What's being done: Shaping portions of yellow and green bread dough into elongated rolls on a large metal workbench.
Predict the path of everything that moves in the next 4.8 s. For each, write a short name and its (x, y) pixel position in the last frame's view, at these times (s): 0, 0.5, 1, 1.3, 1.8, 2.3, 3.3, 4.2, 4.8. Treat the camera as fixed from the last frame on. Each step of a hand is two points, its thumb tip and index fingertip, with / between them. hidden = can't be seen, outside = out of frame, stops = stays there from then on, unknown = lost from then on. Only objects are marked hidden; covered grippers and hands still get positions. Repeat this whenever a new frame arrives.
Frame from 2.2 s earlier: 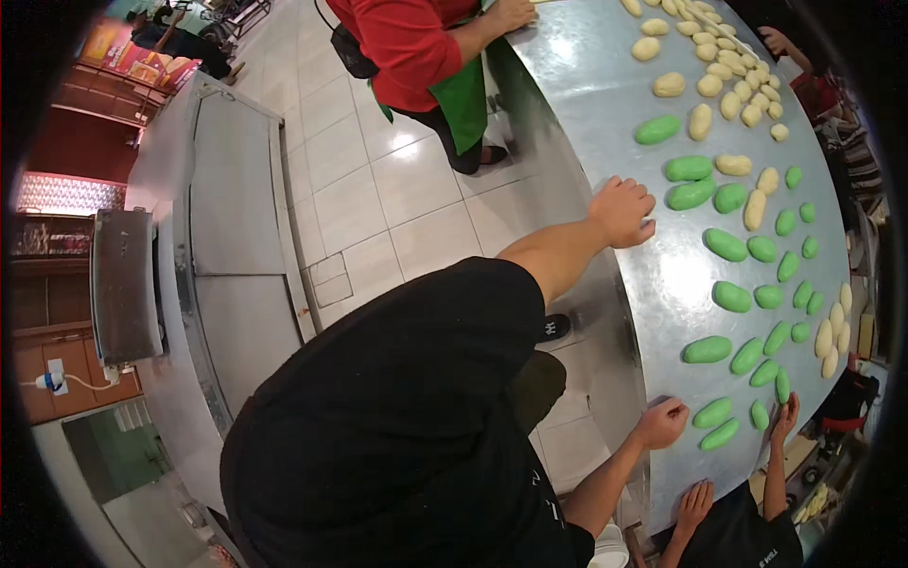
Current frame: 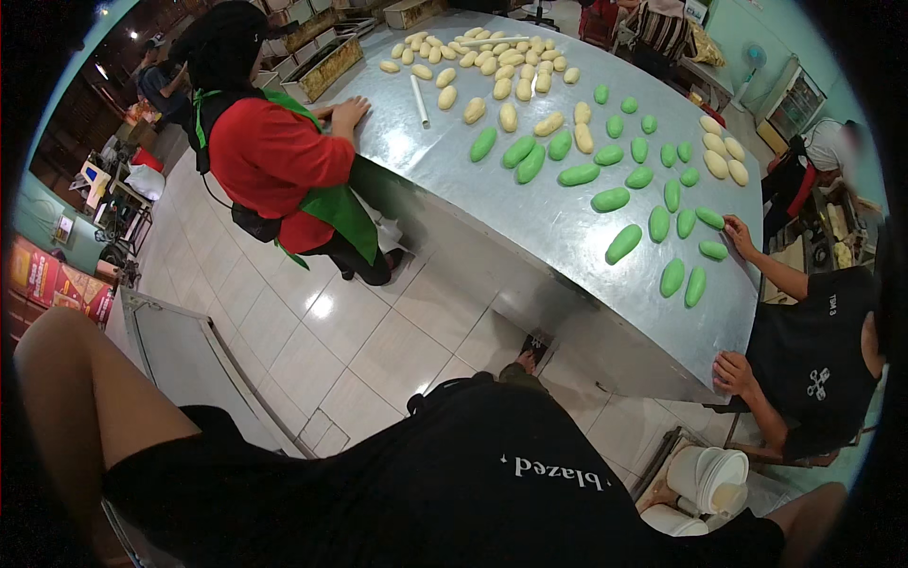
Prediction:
right hand: (846, 344)/(851, 307) (856, 326)/(860, 289) (849, 289)/(848, 250) (832, 245)/(825, 207) (632, 290)/(636, 273) (580, 323)/(596, 300) (574, 308)/(592, 283) (585, 323)/(603, 299) (591, 323)/(612, 304)

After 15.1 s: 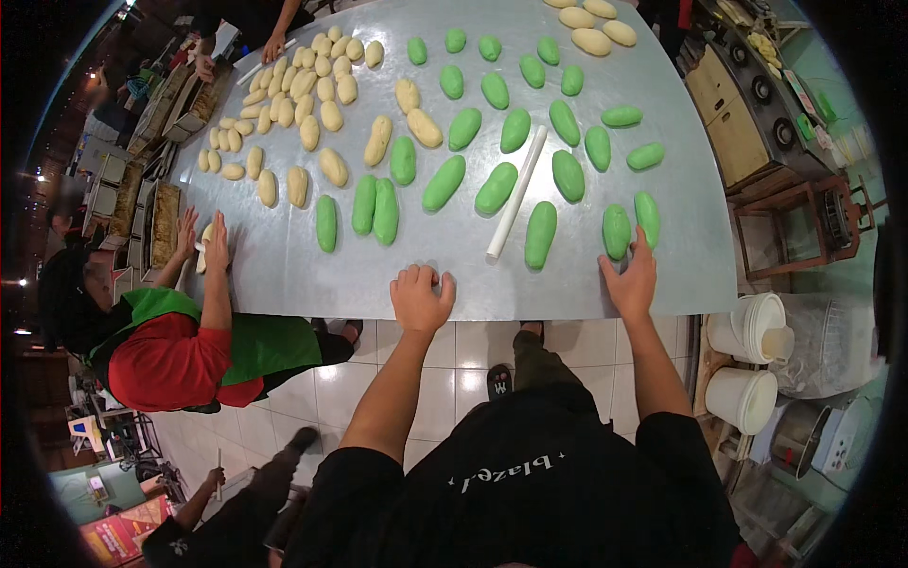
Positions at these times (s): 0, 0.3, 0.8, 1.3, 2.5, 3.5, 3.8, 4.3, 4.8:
green dough roll: (616, 231) (618, 228) (616, 186) (618, 190) (511, 38) stops
green dough roll: (647, 216) (647, 216) (647, 216) (647, 216) (647, 216) (650, 210) (651, 185) outside (600, 83)
left hand: (446, 276)/(436, 284) (444, 282)/(434, 289) (441, 293)/(432, 298) (431, 299)/(424, 305) (425, 302)/(416, 306) (429, 286)/(421, 292) (421, 292)/(414, 298) stops
right hand: (611, 256)/(639, 231) (623, 248)/(627, 223) (625, 200)/(623, 180) (626, 210)/(610, 192) (513, 85)/(509, 81) (658, 224)/(662, 207) (657, 184)/(650, 172) (629, 7)/outside (573, 163)/(568, 153)

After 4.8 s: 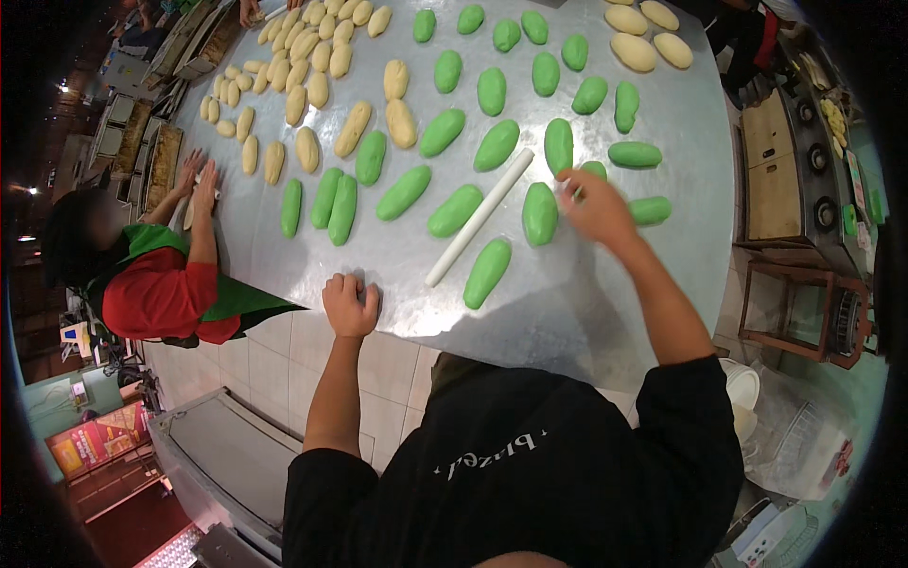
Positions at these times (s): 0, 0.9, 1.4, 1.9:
green dough roll: (539, 213) (539, 213) (539, 213) (559, 197)
left hand: (372, 287)/(360, 290) (390, 281)/(380, 283) (401, 282)/(392, 280) (406, 286)/(397, 281)
right hand: (560, 195)/(560, 180) (483, 302)/(496, 266) (508, 266)/(530, 239) (557, 203)/(583, 177)

